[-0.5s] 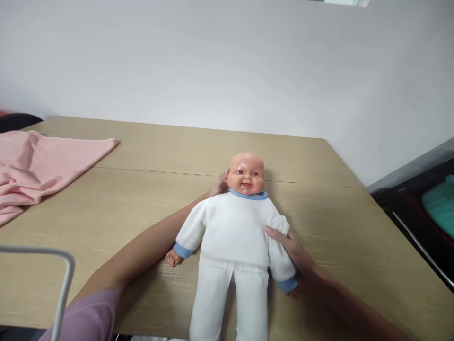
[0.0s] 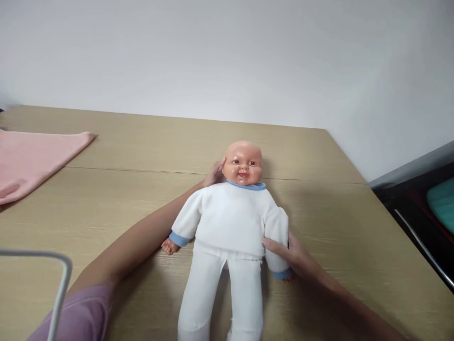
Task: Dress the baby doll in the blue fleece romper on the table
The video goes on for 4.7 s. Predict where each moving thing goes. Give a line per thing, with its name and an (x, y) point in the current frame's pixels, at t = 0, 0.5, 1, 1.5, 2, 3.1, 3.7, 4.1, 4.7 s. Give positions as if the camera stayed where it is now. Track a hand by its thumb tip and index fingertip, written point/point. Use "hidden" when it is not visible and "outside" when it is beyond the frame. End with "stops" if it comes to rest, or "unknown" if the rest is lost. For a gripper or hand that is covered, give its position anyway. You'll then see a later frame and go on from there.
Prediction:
baby doll in white clothes: (231, 239) (231, 217) (231, 215) (233, 209) (234, 208) (234, 208) (234, 207) (235, 207) (235, 203)
left hand: (226, 157)/(244, 162) (223, 146)/(241, 153) (228, 145)/(244, 155) (228, 145)/(243, 150) (230, 152)/(234, 146) (235, 160)/(233, 143) (236, 159)/(233, 145) stops
right hand: (262, 237)/(262, 222) (267, 226)/(271, 214) (269, 223)/(275, 213) (271, 223)/(278, 212) (271, 223)/(278, 213) (271, 223)/(277, 213) (271, 223)/(277, 211) (271, 222)/(278, 211) (271, 217)/(278, 207)

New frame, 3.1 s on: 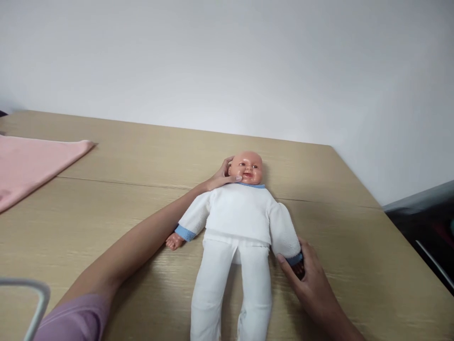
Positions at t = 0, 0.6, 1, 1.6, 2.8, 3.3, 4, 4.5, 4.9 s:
right hand: (280, 253)/(285, 240) (280, 253)/(286, 238) (280, 253)/(286, 237) (279, 246)/(286, 232) outside outside outside unknown

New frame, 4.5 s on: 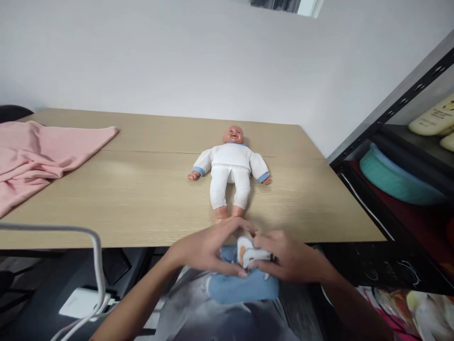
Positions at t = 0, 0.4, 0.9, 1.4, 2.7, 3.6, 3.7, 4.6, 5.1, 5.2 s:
blue fleece romper: (243, 275) (228, 190) (227, 162) (222, 153) (228, 152) (225, 212) (224, 212) (214, 202) (221, 186) (222, 183)
left hand: (247, 281)/(255, 235) (235, 172)/(230, 167) (221, 164)/(227, 157) (218, 165)/(221, 163) (232, 162)/(235, 149) (216, 214)/(213, 212) (215, 215)/(213, 215) (208, 216)/(210, 205) (217, 200)/(219, 188) (216, 200)/(219, 185)
right hand: (249, 268)/(254, 261) (243, 196)/(249, 191) (238, 141)/(230, 138) (230, 160)/(225, 160) (236, 164)/(231, 151) (228, 213)/(226, 211) (227, 216)/(224, 212) (230, 218)/(226, 210) (229, 202)/(229, 196) (229, 202)/(225, 190)

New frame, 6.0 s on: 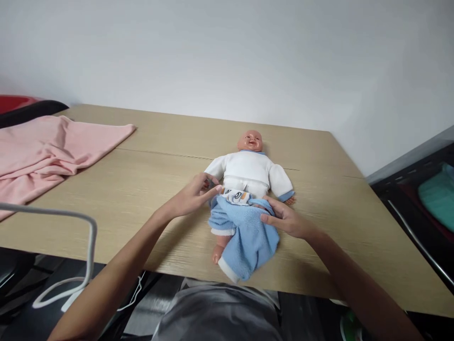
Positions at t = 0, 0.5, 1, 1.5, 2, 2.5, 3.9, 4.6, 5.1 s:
blue fleece romper: (243, 227) (248, 227) (257, 226) (260, 229) (260, 225) (253, 218) (263, 238) (258, 229) (246, 211)
left hand: (223, 188)/(220, 186) (259, 208)/(254, 203) (254, 206)/(259, 205) (240, 235)/(246, 225) (252, 215)/(246, 218) (251, 222)/(244, 215) (254, 242)/(265, 218) (252, 237)/(254, 217) (231, 191)/(231, 188)

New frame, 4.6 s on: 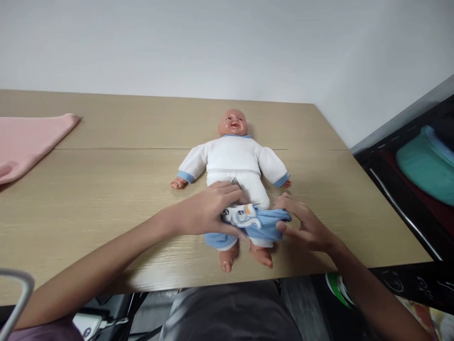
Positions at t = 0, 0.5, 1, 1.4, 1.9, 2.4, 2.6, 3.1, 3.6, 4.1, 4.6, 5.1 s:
blue fleece romper: (252, 224) (237, 206) (236, 201) (233, 197) (232, 196) (233, 195) (232, 197) (235, 195) (236, 197) (235, 196) (232, 193) (228, 194)
left hand: (247, 237)/(246, 212) (215, 187)/(216, 182) (208, 179)/(208, 179) (210, 170)/(205, 172) (213, 167)/(208, 172) (207, 163)/(207, 170) (208, 173)/(207, 175) (201, 161)/(206, 168) (201, 166)/(202, 171) (205, 155)/(206, 164) (198, 159)/(199, 162) (197, 165)/(199, 167)
right hand: (272, 225)/(276, 222) (258, 183)/(261, 186) (255, 174)/(256, 178) (256, 172)/(261, 178) (250, 165)/(254, 171) (260, 167)/(255, 166) (259, 177)/(260, 180) (262, 165)/(256, 168) (269, 166)/(269, 170) (261, 161)/(263, 168) (222, 142)/(216, 135) (187, 159)/(178, 159)

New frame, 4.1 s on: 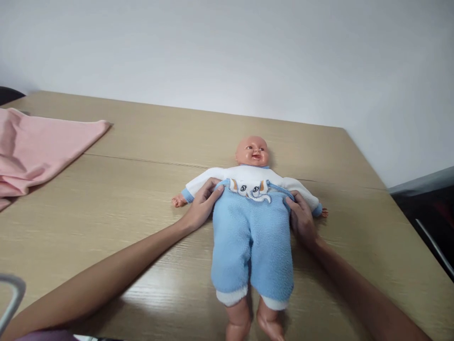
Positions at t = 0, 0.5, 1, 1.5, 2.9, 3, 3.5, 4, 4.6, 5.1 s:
blue fleece romper: (253, 235) (250, 235) (248, 239) (248, 245) (247, 234) (248, 233) (248, 231) stops
left hand: (226, 185)/(224, 191) (217, 189)/(218, 190) (217, 197)/(218, 198) (210, 211)/(212, 206) (215, 173)/(215, 179) (218, 171)/(217, 177) (227, 166)/(224, 168) (238, 164)/(233, 167) (235, 173)/(231, 170) (233, 167)/(236, 162)
right hand: (285, 196)/(286, 203) (247, 177)/(241, 169) (205, 183)/(196, 183) (231, 180)/(210, 176) (229, 188)/(233, 173) (230, 188)/(231, 170) (246, 180)/(255, 177) (258, 174)/(268, 170) (272, 181)/(278, 190) (287, 190)/(289, 182)

